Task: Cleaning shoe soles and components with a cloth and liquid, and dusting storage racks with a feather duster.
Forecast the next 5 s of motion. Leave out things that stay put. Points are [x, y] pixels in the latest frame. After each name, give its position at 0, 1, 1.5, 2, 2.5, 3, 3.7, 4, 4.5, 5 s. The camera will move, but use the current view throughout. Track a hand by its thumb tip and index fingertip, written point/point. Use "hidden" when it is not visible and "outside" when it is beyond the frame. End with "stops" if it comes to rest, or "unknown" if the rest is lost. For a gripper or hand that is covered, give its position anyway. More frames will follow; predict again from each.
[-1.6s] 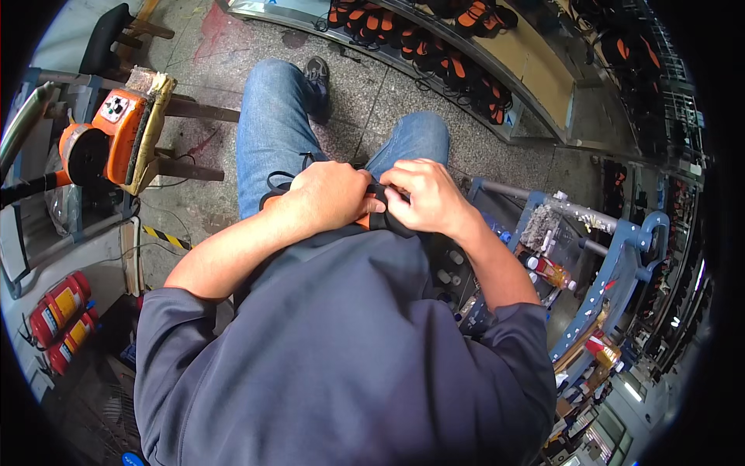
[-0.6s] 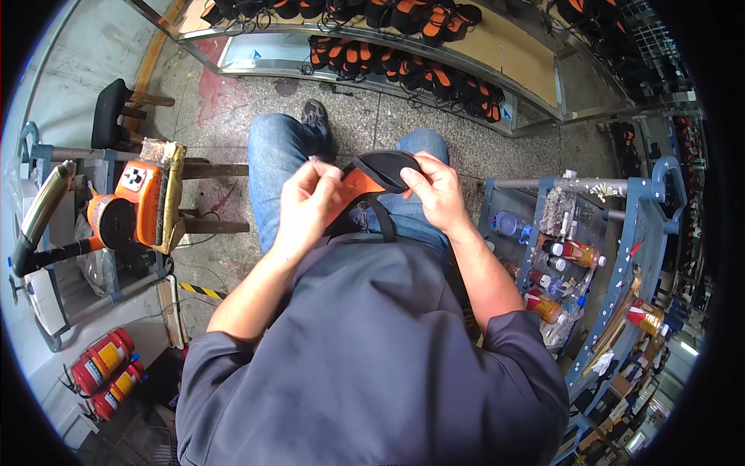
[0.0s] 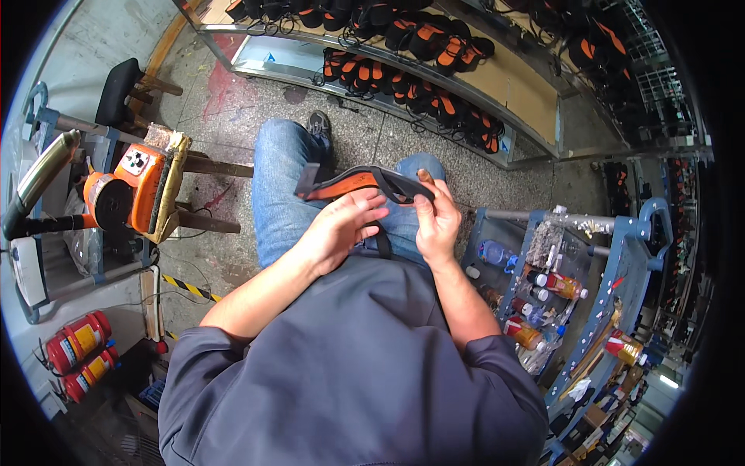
black block-heel sandal with orange insole: [367, 182] [352, 158] [339, 160] [329, 180] [329, 174] [347, 196] [357, 193] [395, 213] [394, 216] [396, 220]
small brown rubber block: [425, 177] [407, 179] [395, 183] [382, 187] [392, 182] [413, 150] [510, 180] [606, 323] [605, 349] [605, 349]
white cloth: [580, 388] [580, 388] [580, 388] [580, 388] [580, 388] [580, 388] [580, 388] [580, 388] [580, 388] [602, 386]
left hand: [351, 185]/[370, 195] [301, 151]/[334, 147] [305, 158]/[339, 147] [271, 151]/[316, 142] [266, 156]/[308, 135] [282, 176]/[315, 186] [326, 178]/[327, 185] [371, 191]/[370, 195] [372, 193]/[371, 197] [371, 199]/[369, 202]
right hand: [415, 198]/[412, 184] [396, 200]/[395, 182] [400, 201]/[392, 184] [382, 216]/[386, 201] [383, 214]/[389, 200] [414, 185]/[416, 169] [498, 191]/[512, 173] [603, 323]/[606, 323] [591, 381]/[590, 378] [597, 388]/[597, 386]

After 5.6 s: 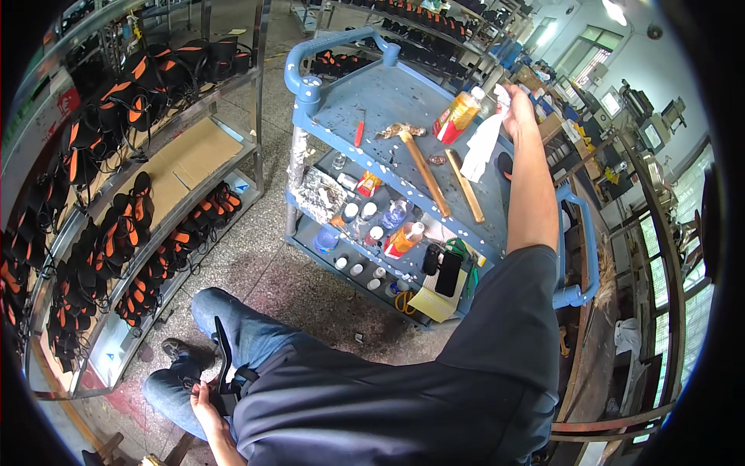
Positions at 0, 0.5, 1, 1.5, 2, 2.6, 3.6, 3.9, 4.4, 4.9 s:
black block-heel sandal with orange insole: [225, 368] [225, 365] [218, 377] [214, 380] [211, 404] [211, 399] [218, 411] stops
white cloth: [483, 142] [474, 145] [487, 154] [506, 174] [495, 174] [194, 407] [203, 408] [202, 413] stops
bottle of amber liquid with red and yellow label: [459, 116] [457, 115] [507, 113] [537, 131] [493, 125] [457, 150] stops
left hand: [201, 383]/[202, 389] [200, 381]/[202, 386] [200, 393]/[200, 399] [202, 400]/[200, 406] [192, 403]/[198, 409] [199, 403]/[207, 408] [201, 408]/[207, 407] stops
right hand: [502, 87]/[499, 85] [478, 91]/[483, 85] [513, 124]/[516, 128] [548, 146]/[550, 146] [531, 101]/[534, 98] [206, 399]/[197, 404] [214, 398]/[209, 404] [213, 401]/[207, 406] [210, 408]/[204, 413] [203, 405]/[196, 410]

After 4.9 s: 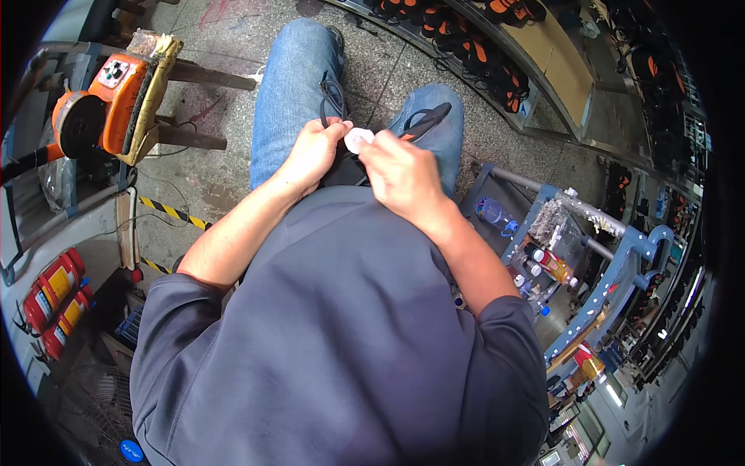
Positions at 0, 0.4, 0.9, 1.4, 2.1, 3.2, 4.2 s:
black block-heel sandal with orange insole: [355, 163] [357, 154] [319, 121] [307, 112] [219, 22] hidden outside
white cloth: [359, 140] [361, 128] [436, 164] [348, 138] [285, 96] [384, 143] [245, 4]
left hand: [341, 128]/[345, 140] [336, 118]/[343, 133] [299, 127]/[302, 137] [278, 113]/[275, 125] [193, 54]/[212, 41] unknown
right hand: [383, 151]/[371, 139] [387, 145]/[375, 135] [464, 133]/[464, 119] [342, 132]/[332, 117] [266, 123]/[276, 71] [423, 93]/[409, 103] [220, 22]/outside

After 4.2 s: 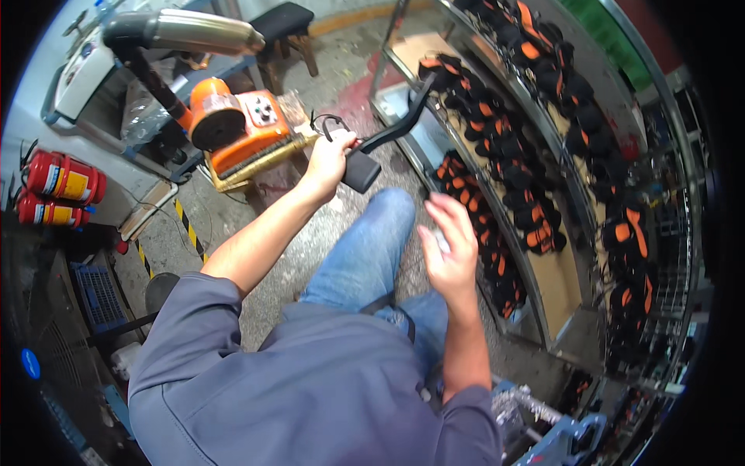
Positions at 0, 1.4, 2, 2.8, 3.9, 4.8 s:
black block-heel sandal with orange insole: [388, 134] [414, 272] [429, 287] [422, 264] [363, 102] [230, 33]
white cloth: [442, 242] [425, 282] [456, 316] [435, 318] [439, 332] [450, 348]
left hand: [351, 135]/[357, 148] [402, 254]/[401, 267] [400, 263]/[397, 275] [391, 232]/[404, 249] [322, 97]/[334, 101] [226, 63]/[241, 62]
right hand: [423, 233]/[426, 207] [415, 280]/[417, 268] [472, 289]/[474, 274] [470, 284]/[462, 292] [493, 313]/[484, 320] [484, 351]/[487, 342]

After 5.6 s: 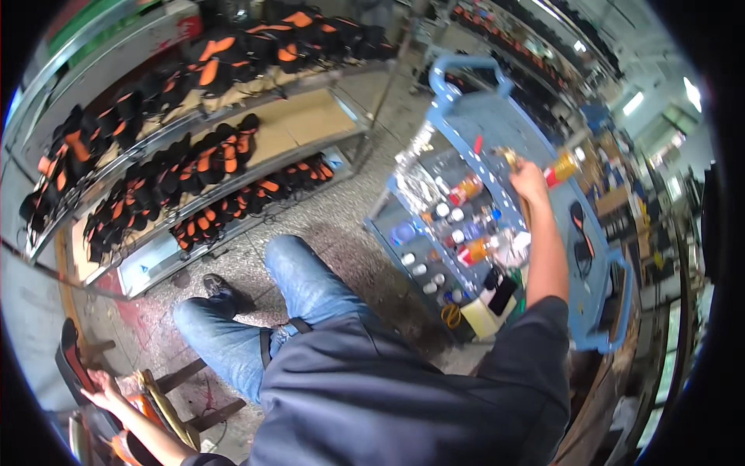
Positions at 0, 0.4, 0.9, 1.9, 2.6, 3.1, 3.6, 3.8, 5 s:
black block-heel sandal with orange insole: [74, 367] [82, 381] [219, 326] [230, 338] [239, 336] [232, 332] [161, 325] [120, 344] [88, 405]
white cloth: [516, 247] [506, 246] [256, 310] [233, 337] [237, 336] [248, 326] [300, 303] [310, 299] [300, 306]
hammer with wooden handle: [520, 190] [525, 181] [273, 306] [245, 327] [249, 327] [268, 316] [331, 286] [341, 283] [328, 288]
left hand: [81, 392]/[91, 383] [95, 384]/[97, 371] [192, 331]/[196, 324] [216, 337]/[217, 334] [223, 333]/[224, 332] [212, 330]/[216, 327] [144, 345]/[149, 336] [108, 367]/[113, 357] [92, 423]/[88, 417]
right hand: [512, 176]/[515, 171] [529, 163]/[540, 143] [239, 279]/[228, 284] [210, 327]/[216, 331] [216, 333]/[221, 334] [234, 321]/[239, 322] [295, 251]/[289, 267] [306, 247]/[302, 267] [293, 247]/[302, 275]

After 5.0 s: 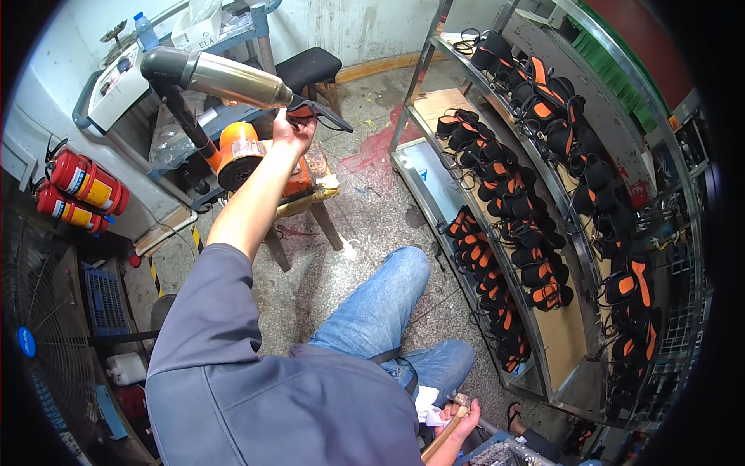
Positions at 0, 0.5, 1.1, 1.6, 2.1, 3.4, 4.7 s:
black block-heel sandal with orange insole: [312, 110] [366, 195] [410, 301] [405, 301] [409, 303] [411, 268] [325, 124]
white cloth: [428, 405] [441, 393] [423, 351] [419, 346] [416, 340] [432, 384] [428, 391]
hammer with wooden handle: [446, 431] [452, 403] [431, 358] [424, 347] [427, 349] [446, 409] [439, 421]
left hand: [288, 104]/[296, 103] [341, 154]/[364, 166] [395, 263]/[408, 282] [395, 260]/[406, 277] [399, 265]/[409, 282] [417, 250]/[415, 260] [319, 102]/[326, 114]
right hand: [481, 402]/[461, 413] [482, 365]/[476, 360] [430, 328]/[430, 323] [418, 323]/[421, 318] [420, 320]/[422, 316] [479, 381]/[466, 384] [477, 395]/[463, 402]

